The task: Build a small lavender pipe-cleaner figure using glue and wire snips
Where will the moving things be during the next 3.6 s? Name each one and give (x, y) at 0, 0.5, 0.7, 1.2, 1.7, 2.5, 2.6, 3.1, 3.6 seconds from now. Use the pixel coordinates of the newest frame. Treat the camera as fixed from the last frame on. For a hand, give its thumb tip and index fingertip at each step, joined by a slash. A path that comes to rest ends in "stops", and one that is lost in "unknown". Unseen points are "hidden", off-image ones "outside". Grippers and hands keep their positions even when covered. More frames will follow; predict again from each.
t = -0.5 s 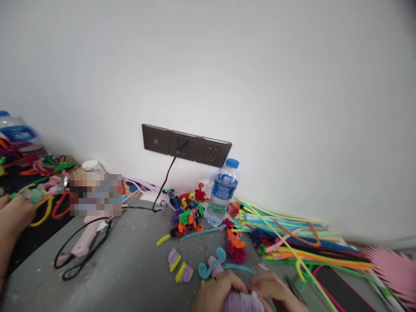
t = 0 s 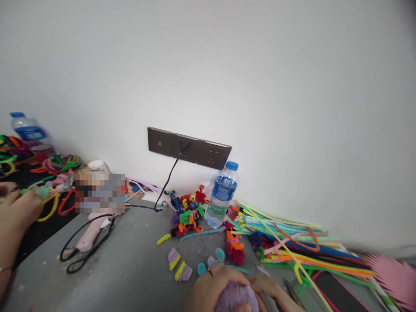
lavender pipe-cleaner coil: (237, 299) (235, 298) (234, 295) (236, 285) (242, 282) (236, 274) (236, 276) (241, 286) (239, 291)
left hand: (250, 309)/(248, 286) (245, 306)/(252, 290) (243, 300)/(249, 287) (244, 286)/(241, 269) (247, 286)/(241, 259) (242, 290)/(232, 250) (243, 287)/(233, 250) (244, 284)/(237, 252) (235, 276)/(236, 256)

